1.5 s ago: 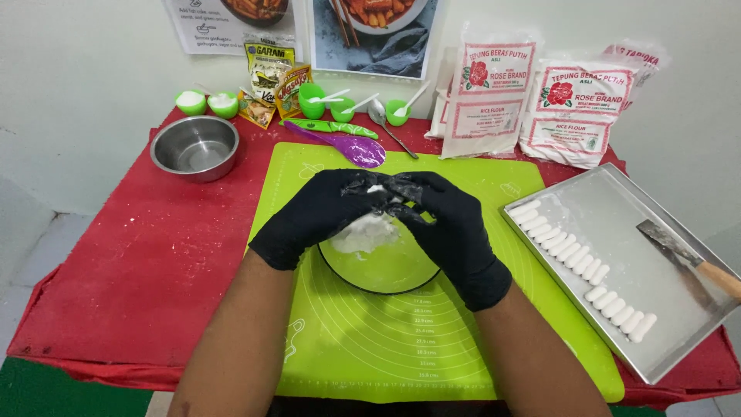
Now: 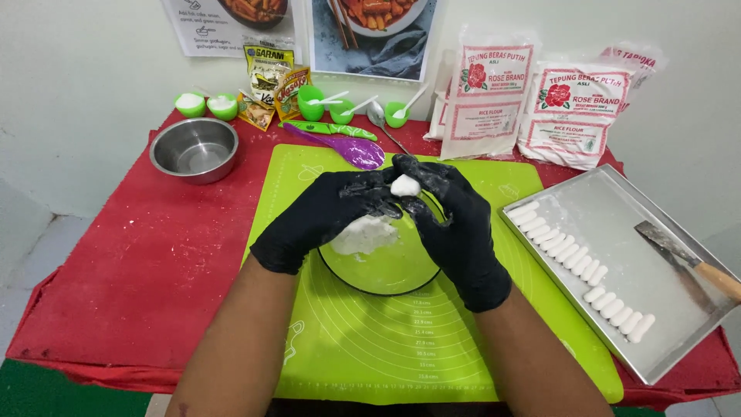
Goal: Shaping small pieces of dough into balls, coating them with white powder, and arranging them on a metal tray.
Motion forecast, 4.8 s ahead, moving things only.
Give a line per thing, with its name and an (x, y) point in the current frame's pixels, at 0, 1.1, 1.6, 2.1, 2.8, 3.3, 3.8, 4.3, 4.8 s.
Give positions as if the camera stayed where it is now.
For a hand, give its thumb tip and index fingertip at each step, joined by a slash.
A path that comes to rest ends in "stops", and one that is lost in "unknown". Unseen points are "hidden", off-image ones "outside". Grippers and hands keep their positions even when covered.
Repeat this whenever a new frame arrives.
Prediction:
small white dough piece: (404, 185) (388, 194) (391, 204) (395, 194) (394, 195) (390, 193) (385, 190) (414, 185) (370, 216)
left hand: (390, 196)/(399, 192) (387, 192)/(388, 185) (382, 191)/(385, 187) (394, 196)/(399, 190) (382, 197)/(392, 188) (389, 200)/(389, 187) (384, 192)/(385, 180) (338, 144)/(353, 133) (329, 139)/(344, 126)
right hand: (395, 191)/(401, 169) (380, 209)/(383, 183) (382, 212)/(385, 186) (389, 202)/(398, 179) (390, 204)/(389, 176) (378, 207)/(376, 184) (391, 198)/(377, 172) (410, 185)/(408, 172) (374, 242)/(362, 227)

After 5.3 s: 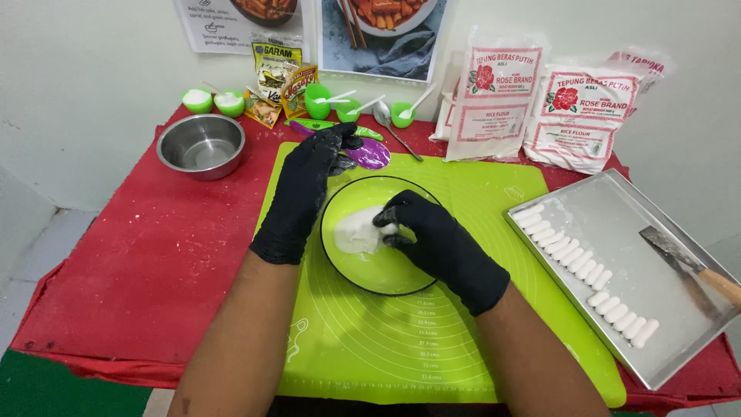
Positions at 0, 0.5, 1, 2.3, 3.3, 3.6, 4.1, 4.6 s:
stainless steel bowl: (201, 146) (201, 146) (201, 146) (201, 146) (201, 146) (201, 146) (201, 149) (319, 140)
small white dough piece: (388, 228) (408, 206) (399, 189) (392, 205) hidden hidden hidden (393, 206)
left hand: (338, 139)/(358, 126) (338, 138)/(354, 129) (363, 150)/(377, 139) (381, 173)/(380, 165) (224, 122)/(209, 96) (161, 134)/(123, 132) (173, 148)/(164, 154) (272, 126)/(263, 142)
right hand: (377, 237)/(380, 226) (406, 204)/(399, 194) (405, 193)/(397, 177) (389, 235)/(399, 234) (392, 227)/(391, 220) (390, 222)/(390, 217) (392, 223)/(392, 220) (417, 190)/(412, 167)

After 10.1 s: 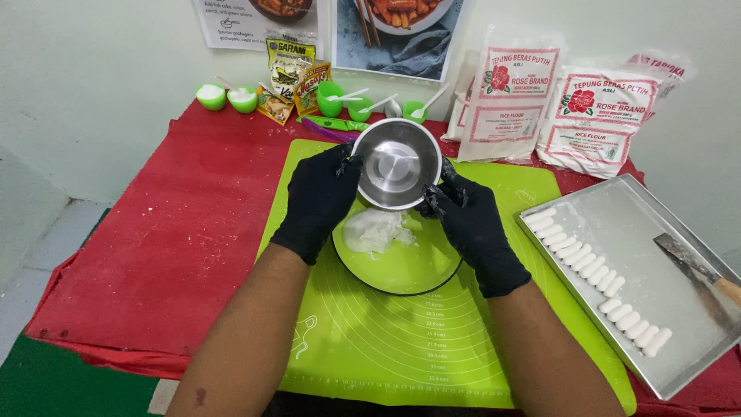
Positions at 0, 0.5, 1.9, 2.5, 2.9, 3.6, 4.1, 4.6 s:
stainless steel bowl: (396, 163) (396, 164) (248, 131) (234, 154) stops
small white dough piece: hidden hidden (400, 206) (406, 214) (397, 233) (401, 217) (404, 211) (413, 200)
left hand: (362, 154)/(348, 145) (362, 155)/(350, 147) (205, 133)/(208, 135) (196, 145)/(197, 149) (194, 141)/(190, 141) (196, 150)/(188, 142) (199, 145)/(178, 136) (193, 121)/(174, 112)
right hand: (421, 190)/(433, 168) (422, 190)/(435, 168) (412, 208)/(396, 190) (405, 220)/(402, 205) (397, 244)/(401, 226) (405, 219)/(390, 199) (401, 210)/(389, 197) (414, 202)/(406, 178)

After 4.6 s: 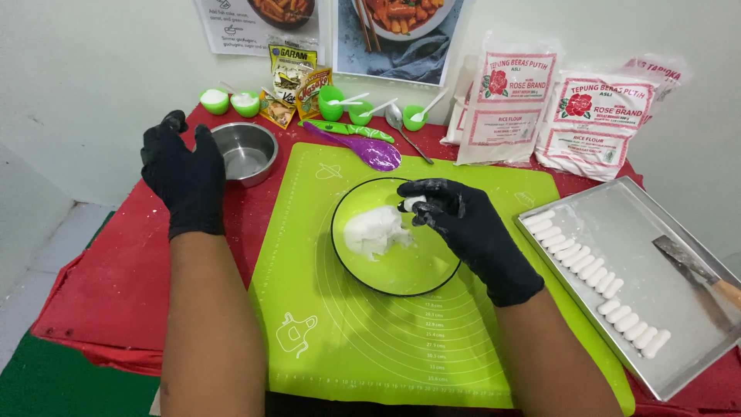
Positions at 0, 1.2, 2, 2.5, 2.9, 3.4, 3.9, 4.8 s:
small white dough piece: (413, 204) (398, 206) (391, 193) (401, 194) (397, 192) (400, 193) (404, 191) (391, 189)
left hand: (198, 127)/(180, 118) (397, 214)/(395, 196) (398, 201)/(398, 188) (400, 213)/(401, 179) (396, 198)/(399, 175) (398, 199)/(398, 185) (396, 200)/(399, 177) (399, 200)/(396, 183)
right hand: (414, 205)/(407, 182) (394, 214)/(399, 197) (410, 204)/(407, 197) (407, 203)/(412, 182) (407, 205)/(409, 190) (410, 200)/(411, 184) (412, 200)/(417, 178) (402, 205)/(403, 194)

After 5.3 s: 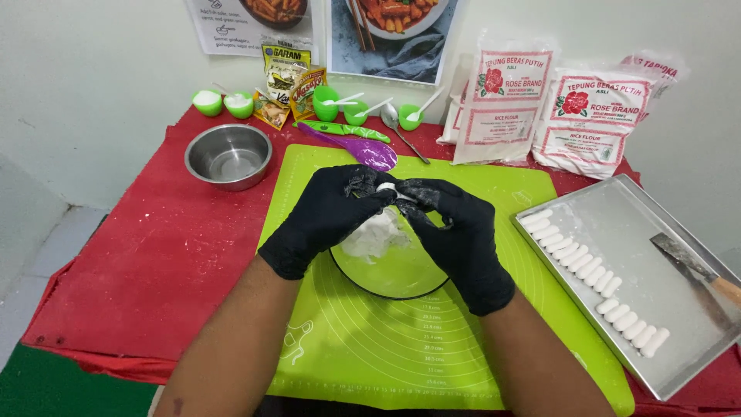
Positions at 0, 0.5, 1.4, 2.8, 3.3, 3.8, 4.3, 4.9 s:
small white dough piece: (389, 190) (391, 187) (421, 181) hidden hidden hidden hidden hidden
small white dough piece: hidden hidden (374, 169) hidden (371, 209) stops
left hand: (394, 195)/(388, 186) (394, 199)/(391, 179) (385, 175)/(383, 161) (370, 201)/(372, 180) (360, 203)/(366, 178) stops
right hand: (398, 202)/(405, 183) (402, 199)/(408, 178) (410, 189)/(421, 161) (413, 222)/(407, 218) (416, 251)/(419, 246) (407, 274)/(410, 269) (357, 267)/(347, 261) (362, 268)/(372, 276)

